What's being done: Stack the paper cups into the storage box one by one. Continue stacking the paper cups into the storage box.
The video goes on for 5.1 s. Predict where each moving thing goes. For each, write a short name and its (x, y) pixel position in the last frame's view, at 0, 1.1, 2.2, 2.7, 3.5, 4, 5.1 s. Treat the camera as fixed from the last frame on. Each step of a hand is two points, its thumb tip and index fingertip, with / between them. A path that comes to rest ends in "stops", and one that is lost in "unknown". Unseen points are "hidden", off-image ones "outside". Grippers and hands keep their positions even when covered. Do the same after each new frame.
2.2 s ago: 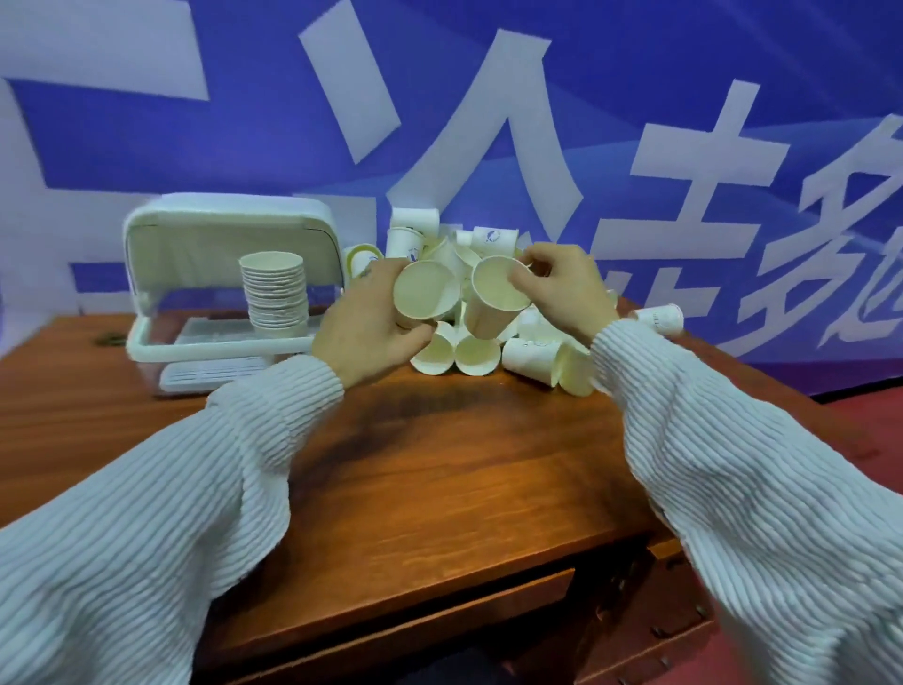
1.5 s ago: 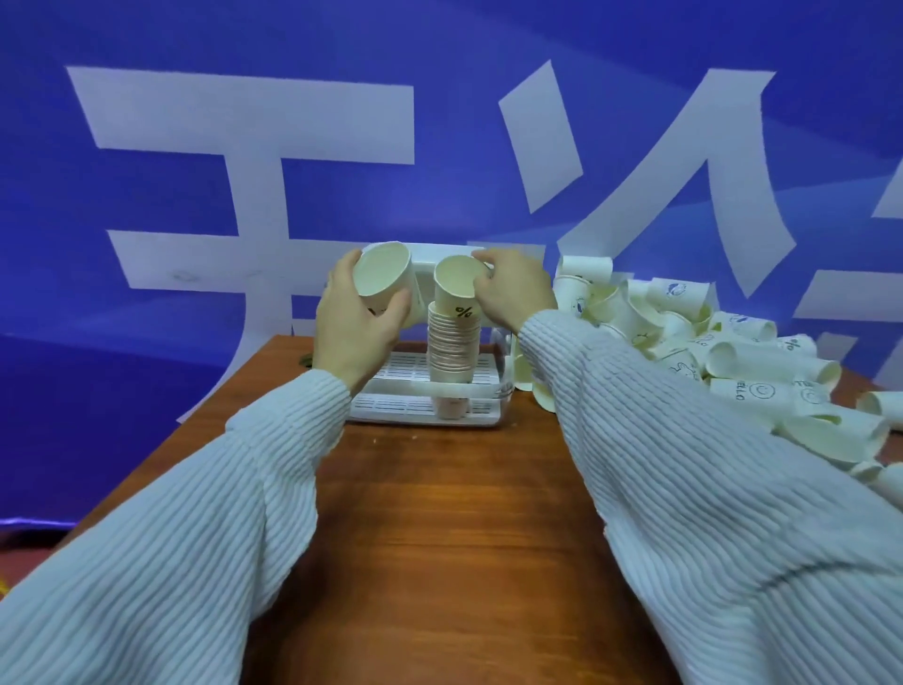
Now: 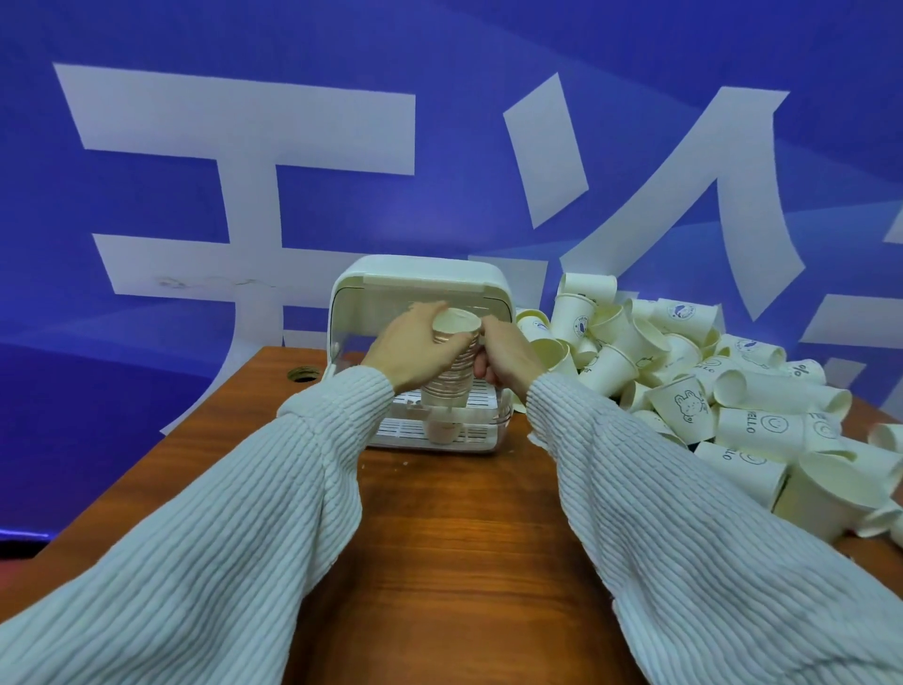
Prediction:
stack of nested paper cups: (447, 387) (476, 344) stops
paper cup with smiley print: (585, 425) (585, 425) (563, 426) (510, 413) (418, 348) (481, 332) (484, 388)
paper cup with hello print: (636, 448) (636, 448) (608, 438) (608, 407) (477, 395) (485, 419) (485, 419)
paper cup with hello print: hidden hidden hidden hidden hidden (523, 490) (484, 461)
white paper cup: hidden hidden hidden (587, 529) (587, 529) (587, 529) (617, 532)
left hand: (476, 332)/(444, 302) (500, 338)/(443, 314) (584, 459)/(546, 373) (538, 437)/(493, 366) (444, 361)/(395, 318) (499, 352)/(462, 301) (499, 490)/(476, 434)
right hand: (488, 324)/(469, 356) (576, 337)/(571, 334) (627, 434)/(614, 415) (630, 387)/(629, 383) (505, 366)/(498, 372) (541, 371)/(540, 368) (574, 469)/(599, 429)

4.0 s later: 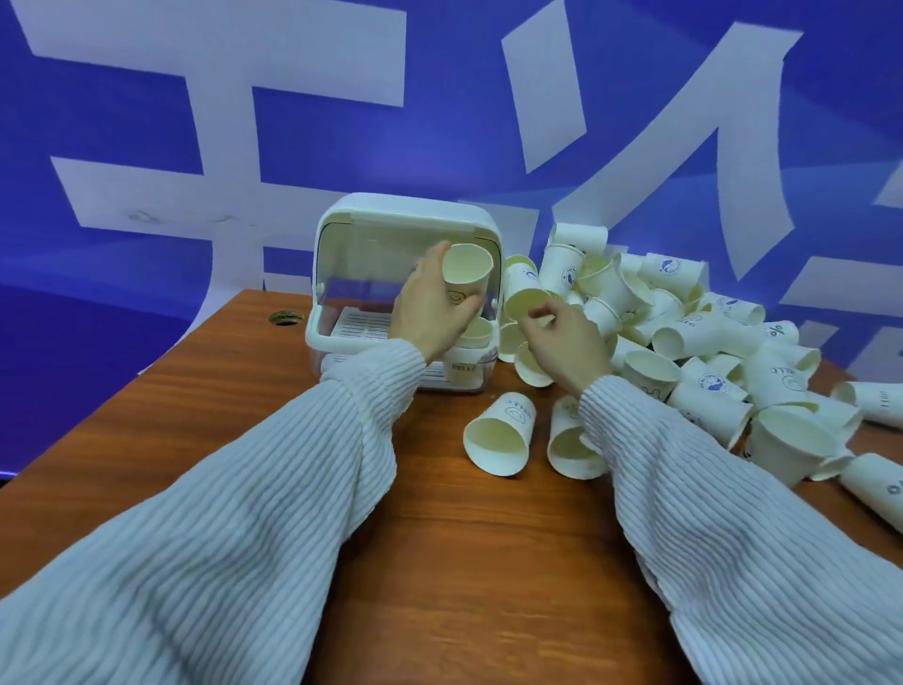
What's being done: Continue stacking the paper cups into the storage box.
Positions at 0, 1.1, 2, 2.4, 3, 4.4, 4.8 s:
paper cup with smiley print: (466, 275) (466, 332) hidden hidden hidden hidden hidden
paper cup with hello print: (501, 432) (464, 405) (414, 285) (406, 296) (462, 287) hidden hidden
white paper cup: (576, 438) (586, 450) (468, 305) (453, 331) hidden hidden hidden
left hand: (484, 296)/(447, 243) (478, 430)/(456, 378) (425, 284)/(380, 250) (414, 291)/(373, 259) (480, 301)/(468, 269) (622, 427)/(598, 368) (633, 416)/(601, 345)
right hand: (524, 317)/(524, 315) (550, 409)/(578, 375) (458, 313)/(455, 282) (430, 339)/(451, 317) (505, 314)/(528, 271) (722, 360)/(718, 363) (759, 414)/(764, 420)

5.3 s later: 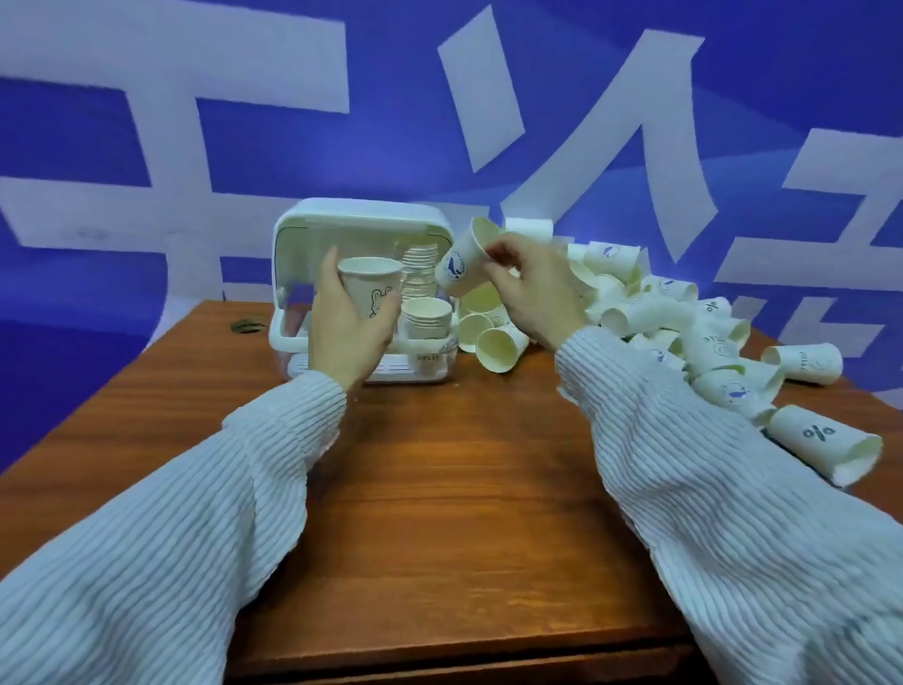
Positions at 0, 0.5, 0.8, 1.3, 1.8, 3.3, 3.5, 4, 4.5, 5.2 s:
paper cup with cartoon drawing: (370, 290) (347, 300) (374, 286) (438, 278) (437, 312) hidden hidden hidden hidden hidden
paper cup with blue logo: (467, 258) (423, 312) (422, 308) hidden hidden hidden hidden hidden hidden hidden
paper cup with smiley print: hidden hidden hidden hidden (501, 347) (452, 307) (379, 294) (350, 294) (414, 252) hidden
paper cup with blue logo: hidden hidden hidden hidden hidden (536, 287) (454, 258) (422, 310) (432, 305) hidden
left hand: (397, 289)/(332, 245) (370, 305)/(314, 264) (397, 295)/(344, 255) (450, 295)/(424, 251) (446, 302)/(423, 288) (479, 317)/(433, 293) (406, 302)/(357, 279) (377, 305)/(327, 270) (432, 263)/(390, 227) (475, 283)/(463, 273)
right hand: (488, 264)/(480, 262) (437, 308)/(416, 306) (442, 322)/(420, 302) (496, 307)/(489, 282) (514, 345)/(504, 335) (564, 305)/(568, 285) (486, 274)/(476, 261) (441, 313)/(421, 312) (471, 306)/(455, 274) (553, 331)/(543, 303)

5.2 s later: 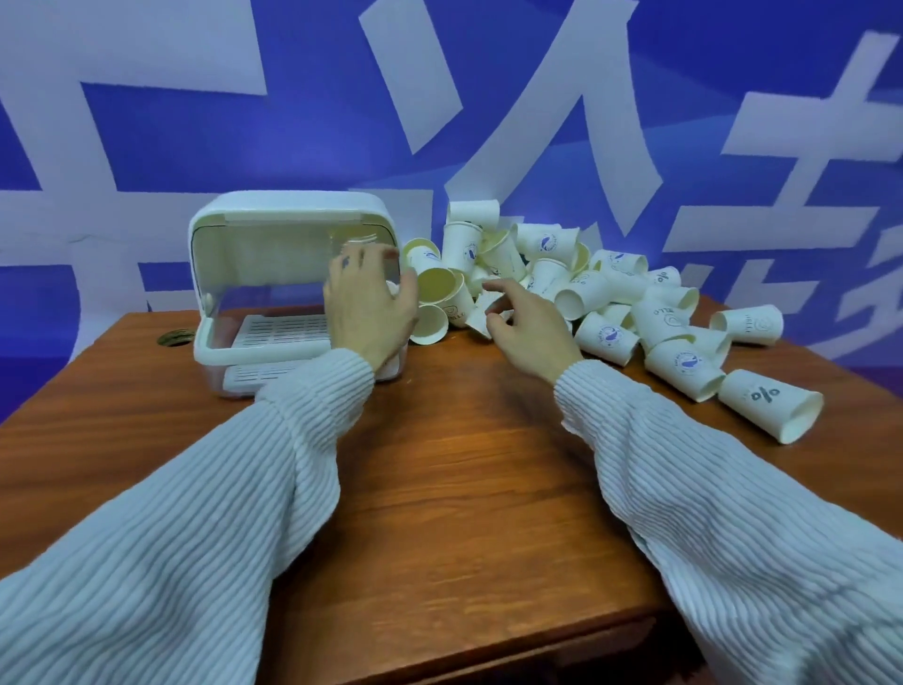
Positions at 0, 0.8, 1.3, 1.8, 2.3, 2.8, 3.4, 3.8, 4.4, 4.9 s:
paper cup with percent sign: (769, 405) (765, 389) (619, 404) (564, 377) (477, 342) (268, 294) (281, 285) (332, 243) (362, 288) hidden
paper cup with blue logo: (684, 369) (684, 369) (679, 363) (653, 375) (551, 334) (378, 243) (349, 295) (365, 292) hidden hidden
left hand: (407, 271)/(395, 262) (683, 426)/(679, 374) (631, 433)/(610, 368) (584, 398)/(558, 353) (507, 351)/(456, 296) (301, 297)/(236, 266) (311, 290)/(252, 257) (356, 248)/(308, 214) (377, 272)/(343, 266) (428, 293)/(412, 259)
right hand: (495, 315)/(483, 286) (749, 406)/(789, 372) (680, 363)/(710, 338) (657, 377)/(665, 374) (545, 356)/(562, 293) (369, 264)/(400, 205) (355, 282)/(365, 267) (399, 280)/(418, 253) (450, 290)/(466, 271) (499, 321)/(505, 299)

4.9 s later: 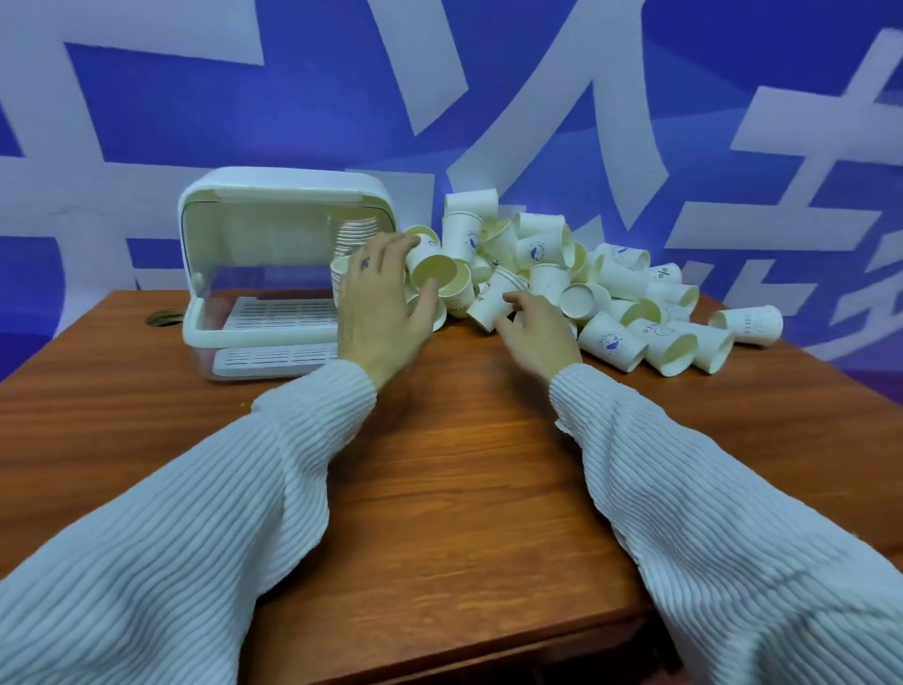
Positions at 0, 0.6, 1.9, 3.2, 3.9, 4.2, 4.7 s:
paper cup with blue logo: (611, 342) (606, 345) (320, 300) (360, 258) stops
white paper cup: (543, 329) (543, 329) (455, 255) hidden hidden hidden hidden
paper cup with hello print: hidden hidden (559, 333) (559, 333) (531, 335) (456, 326) (401, 329)
left hand: (430, 282)/(414, 247) (520, 383)/(504, 348) (362, 305)/(293, 281) (382, 245)/(346, 236) (482, 344)/(471, 316) (467, 321)/(436, 317) (438, 338)/(391, 308)
right hand: (500, 313)/(507, 292) (605, 358)/(628, 332) (469, 273)/(475, 266) (411, 235)/(412, 221) (517, 349)/(547, 314) (460, 350)/(467, 318) (440, 303)/(438, 282)

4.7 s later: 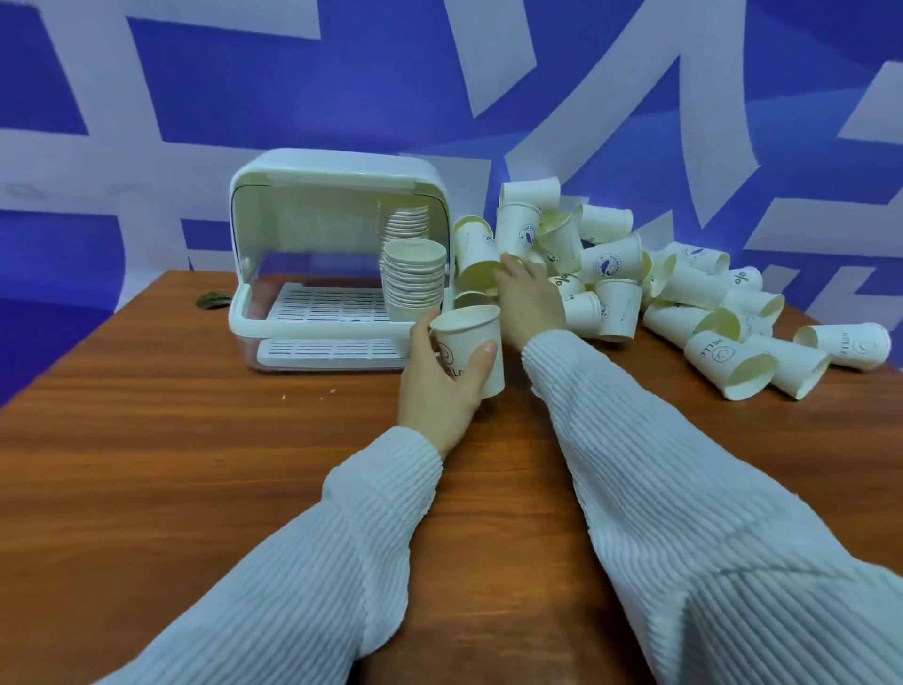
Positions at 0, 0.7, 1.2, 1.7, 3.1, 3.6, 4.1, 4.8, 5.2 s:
paper cup with hello print: (470, 350) (353, 284) (345, 282) (347, 277) (399, 199) (414, 241) (420, 252) stops
white paper cup: (478, 258) (432, 216) (403, 220) (414, 252) hidden hidden hidden hidden hidden
white paper cup: hidden hidden hidden hidden (512, 286) (512, 286) (503, 295) (491, 306) (467, 360)
left hand: (494, 344)/(443, 306) (411, 291)/(323, 255) (403, 287)/(320, 253) (396, 279)/(322, 252) (422, 198)/(379, 162) (436, 244)/(398, 208) (439, 244)/(403, 240) (457, 333)/(453, 273) (481, 388)/(449, 301)
right hand: (494, 301)/(492, 278) (467, 206)/(462, 184) (436, 194)/(423, 193) (429, 243)/(414, 241) (443, 246)/(426, 264) (441, 249)/(412, 240) (492, 277)/(488, 262) (514, 307)/(511, 296) (523, 335)/(514, 331)

